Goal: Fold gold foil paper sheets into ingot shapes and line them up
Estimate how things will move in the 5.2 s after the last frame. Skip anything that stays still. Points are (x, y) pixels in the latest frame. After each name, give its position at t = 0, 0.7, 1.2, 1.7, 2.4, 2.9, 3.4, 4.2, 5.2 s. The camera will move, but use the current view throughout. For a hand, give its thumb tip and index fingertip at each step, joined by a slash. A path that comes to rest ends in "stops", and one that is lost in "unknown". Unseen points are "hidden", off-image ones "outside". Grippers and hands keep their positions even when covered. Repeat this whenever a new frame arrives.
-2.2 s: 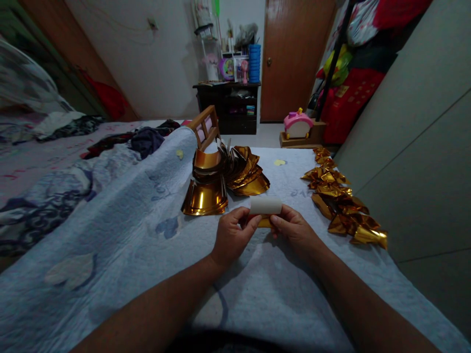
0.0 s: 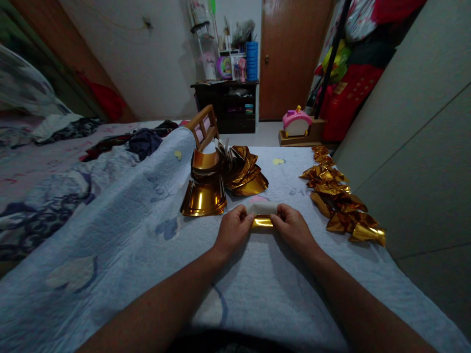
gold foil paper sheet: (263, 217) (263, 218) (263, 227) (260, 227) (257, 230) (262, 228) (265, 226) (263, 226) (262, 224)
left hand: (253, 214)/(248, 222) (253, 216)/(247, 199) (253, 224)/(259, 217) (251, 223)/(258, 222) (255, 232)/(256, 229) (253, 233)/(257, 229) (250, 234)/(258, 229) (258, 235)/(258, 229) (252, 224)/(258, 225)
right hand: (271, 216)/(269, 217) (273, 217)/(275, 202) (272, 223)/(262, 217) (272, 223)/(264, 216) (261, 227)/(264, 227) (265, 229)/(271, 221) (281, 228)/(281, 217) (269, 228)/(266, 231) (272, 224)/(268, 227)

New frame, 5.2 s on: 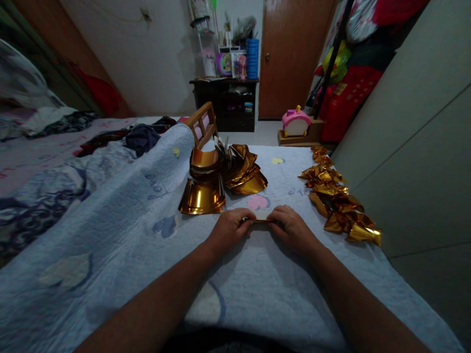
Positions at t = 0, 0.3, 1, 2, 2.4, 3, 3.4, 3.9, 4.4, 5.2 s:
gold foil paper sheet: (261, 223) (262, 218) (264, 222) (266, 226) (262, 232) (261, 231) (260, 232) (261, 230) stops
left hand: (251, 223)/(257, 223) (253, 218)/(255, 219) (254, 218)/(254, 218) (255, 222)/(254, 223) (248, 229)/(255, 231) (260, 235)/(260, 237) (255, 238)/(256, 238) (257, 236)/(257, 237) stops
right hand: (271, 223)/(267, 226) (271, 221)/(269, 223) (274, 224)/(267, 225) (281, 221)/(273, 223) (276, 229)/(266, 232) (275, 237)/(265, 236) (266, 241)/(264, 242) (265, 231)/(265, 239) (272, 236)/(268, 234) (266, 230)/(268, 237)

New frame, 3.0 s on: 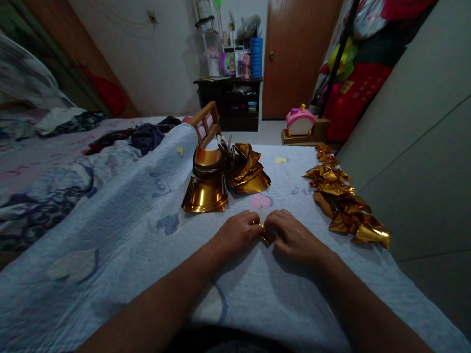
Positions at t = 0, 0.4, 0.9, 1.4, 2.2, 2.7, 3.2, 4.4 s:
right hand: (278, 237)/(268, 235) (269, 241)/(266, 242) (268, 230)/(268, 238) (275, 235)/(270, 234) (269, 230)/(271, 237) stops

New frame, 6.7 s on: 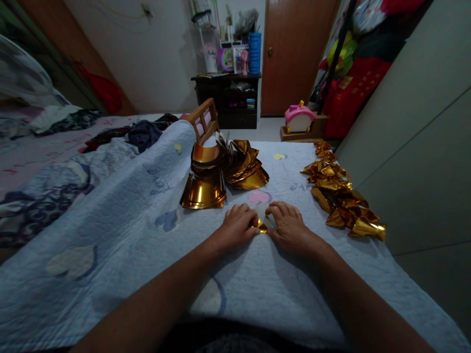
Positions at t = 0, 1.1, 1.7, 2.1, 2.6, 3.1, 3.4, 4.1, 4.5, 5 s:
gold foil paper sheet: (262, 221) (261, 217) (265, 206) (266, 214) (260, 203) (267, 206) (269, 209) (269, 212) (268, 215) (267, 222)
left hand: (258, 230)/(256, 228) (258, 231)/(267, 195) (268, 217)/(266, 205) (265, 219)/(266, 204) (262, 212)/(258, 202) (257, 223)/(260, 198) (255, 220)/(269, 208) (268, 228)/(270, 227) (267, 232)/(271, 230) (266, 234)/(266, 233)
right hand: (268, 228)/(264, 215) (265, 229)/(261, 201) (263, 219)/(264, 204) (265, 217)/(269, 203) (265, 217)/(270, 200) (270, 214)/(271, 207) (270, 211)/(280, 196) (271, 214)/(276, 198) (272, 215)/(275, 206) (272, 220)/(268, 224)

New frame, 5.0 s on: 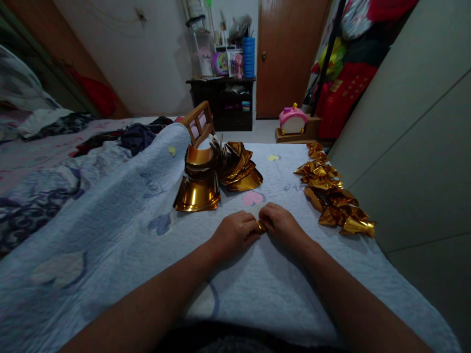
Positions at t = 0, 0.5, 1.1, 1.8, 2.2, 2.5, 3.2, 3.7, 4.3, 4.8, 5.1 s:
left hand: (260, 235)/(260, 234) (254, 232)/(256, 233) (251, 228)/(251, 231) (252, 226)/(250, 229) (253, 224)/(250, 227) (251, 225)/(249, 227) stops
right hand: (265, 221)/(262, 224) (260, 233)/(259, 234) (260, 227)/(259, 233) (260, 223)/(262, 230) (260, 222)/(261, 228) (261, 222)/(261, 228) (261, 221)/(260, 226) (258, 222)/(256, 225) (258, 224)/(250, 219) (263, 227)/(247, 218) (268, 228)/(250, 218)

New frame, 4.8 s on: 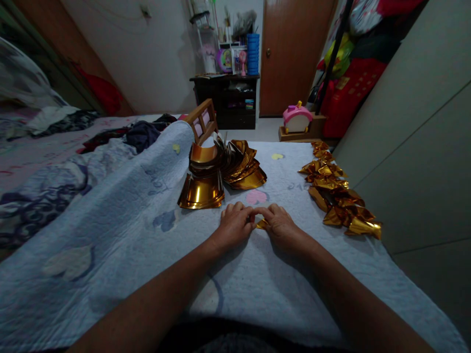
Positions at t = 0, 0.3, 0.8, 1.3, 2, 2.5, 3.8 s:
gold foil paper sheet: (260, 222) (260, 221) (266, 218) (265, 217) (257, 214) (253, 209) (263, 229)
left hand: (251, 223)/(255, 220) (252, 224)/(254, 222) (253, 224)/(255, 224) (260, 226)/(256, 225) (262, 223)/(258, 189) (267, 216)/(252, 189) (269, 223)/(262, 229)
right hand: (266, 225)/(251, 216) (272, 227)/(253, 216) (276, 213)/(277, 220) (272, 217)/(274, 215) (266, 218)/(266, 220) (265, 211)/(266, 223) (264, 211)/(271, 226)

